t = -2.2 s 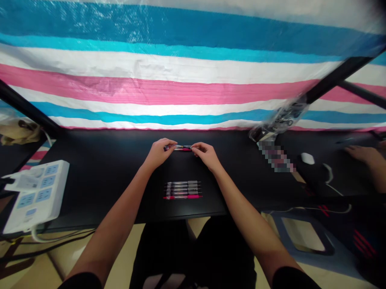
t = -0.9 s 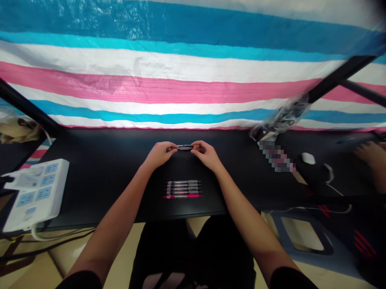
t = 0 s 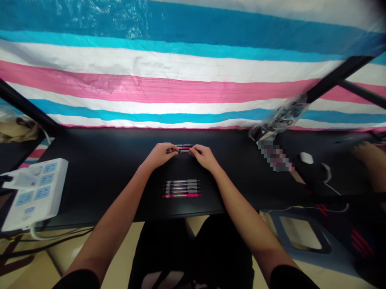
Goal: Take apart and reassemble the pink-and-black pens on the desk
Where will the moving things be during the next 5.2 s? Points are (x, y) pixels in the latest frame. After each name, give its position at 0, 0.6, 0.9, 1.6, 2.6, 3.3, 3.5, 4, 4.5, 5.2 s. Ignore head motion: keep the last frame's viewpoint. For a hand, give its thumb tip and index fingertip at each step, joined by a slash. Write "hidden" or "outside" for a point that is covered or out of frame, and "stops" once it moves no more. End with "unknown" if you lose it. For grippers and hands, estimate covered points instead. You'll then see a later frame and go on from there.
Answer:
clear pen with dark grip: (182, 151) (180, 147) (176, 144) (168, 143) (168, 144) (180, 150) stops
clear pen with grey grip: (182, 181) (182, 181) (182, 181) (182, 181) (182, 181) (182, 181) (182, 181) (182, 181) (182, 176) (181, 161)
left hand: (177, 153)/(179, 152) (177, 147)/(179, 143) (162, 131)/(172, 139) (152, 133)/(159, 144) (152, 132)/(157, 145) (168, 152)/(168, 152) (166, 153)/(168, 153) (176, 154)/(174, 155) (188, 175)/(186, 174) (181, 163)/(181, 163)
right hand: (189, 149)/(191, 154) (192, 145)/(197, 155) (189, 146)/(189, 154) (197, 141)/(195, 145) (195, 144)/(194, 147) (193, 149)/(193, 149) (192, 150)/(192, 150) (194, 148)/(193, 150) (194, 149)/(196, 152) (194, 148)/(194, 153)

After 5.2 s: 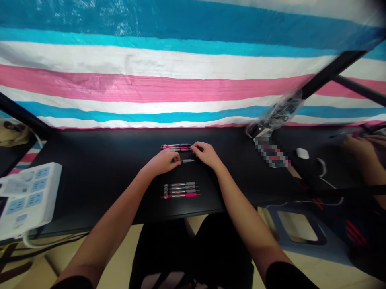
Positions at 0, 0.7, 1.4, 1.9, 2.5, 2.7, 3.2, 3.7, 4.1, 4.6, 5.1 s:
clear pen with grey grip: (178, 161) (179, 152) (178, 151) (177, 151) stops
left hand: (178, 163)/(178, 163) (174, 154)/(175, 154) (173, 154)/(176, 152) (170, 157)/(176, 153) (172, 155)/(169, 154) (173, 155)/(168, 155) (175, 154)/(174, 158) (172, 154)/(170, 155) stops
right hand: (190, 147)/(192, 153) (183, 152)/(185, 152) (185, 152)/(188, 149) (185, 151)/(188, 149) (190, 144)/(190, 145) (192, 141)/(192, 144) (190, 146)/(186, 146) (193, 142)/(190, 143) (191, 143)/(190, 143) stops

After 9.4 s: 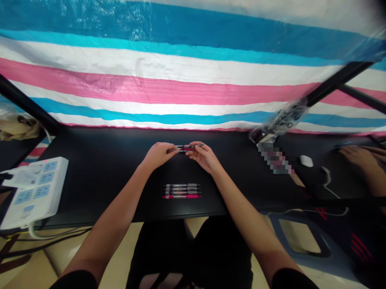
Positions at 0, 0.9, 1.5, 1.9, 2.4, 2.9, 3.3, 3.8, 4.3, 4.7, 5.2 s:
clear pen with grey grip: (179, 149) (181, 146) (180, 149) (182, 151) (181, 151) (182, 151) (183, 152) (181, 151) (174, 149) (166, 151) (163, 150)
left hand: (177, 151)/(176, 153) (174, 148)/(175, 143) (175, 150)/(178, 149) (178, 155)/(182, 154) (174, 152)/(177, 151) (176, 153)/(179, 152) (177, 154)/(180, 153) (180, 154)/(181, 152) (160, 133)/(173, 146) (147, 136)/(156, 149) (145, 137)/(153, 148)
right hand: (195, 146)/(192, 145) (195, 144)/(194, 147) (189, 151)/(190, 149) (187, 153)/(187, 154) (188, 152)/(189, 152) (190, 150)/(191, 155) (190, 151)/(191, 155) (191, 147)/(195, 158) (188, 148)/(189, 158) (185, 152)/(187, 158) (192, 152)/(193, 157)

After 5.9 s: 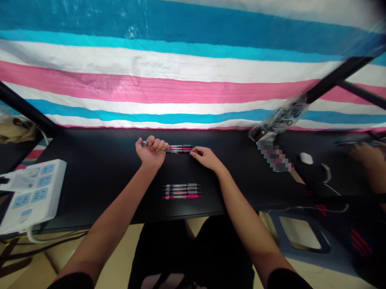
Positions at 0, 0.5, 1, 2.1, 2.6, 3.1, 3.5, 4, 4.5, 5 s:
clear pen with grey grip: (159, 148) (162, 147) (178, 150) (178, 154) (178, 153) (178, 154) (178, 154) (178, 154) (178, 154) hidden
clear pen with grey grip: (182, 185) (182, 185) (182, 185) (182, 185) (182, 185) (182, 185) (182, 185) (182, 185) (179, 169) (180, 155)
left hand: (139, 135)/(149, 147) (141, 135)/(151, 147) (165, 131)/(171, 146) (166, 154)/(165, 155) (166, 154)/(165, 155) (185, 182)/(181, 176) (184, 186)/(180, 176) (182, 186)/(180, 175) (179, 173)/(179, 169) (176, 154)/(177, 156)

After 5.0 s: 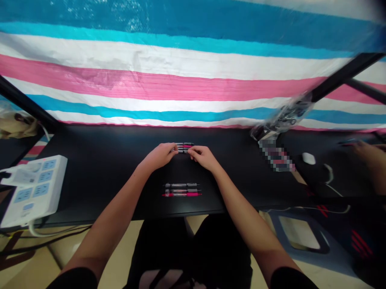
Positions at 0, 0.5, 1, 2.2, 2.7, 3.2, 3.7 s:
right hand: (187, 150)/(188, 156) (187, 150)/(189, 155) (187, 152)/(187, 153) (199, 140)/(201, 141) (196, 144)/(195, 143) (198, 142)/(198, 140) (198, 143)/(198, 141)

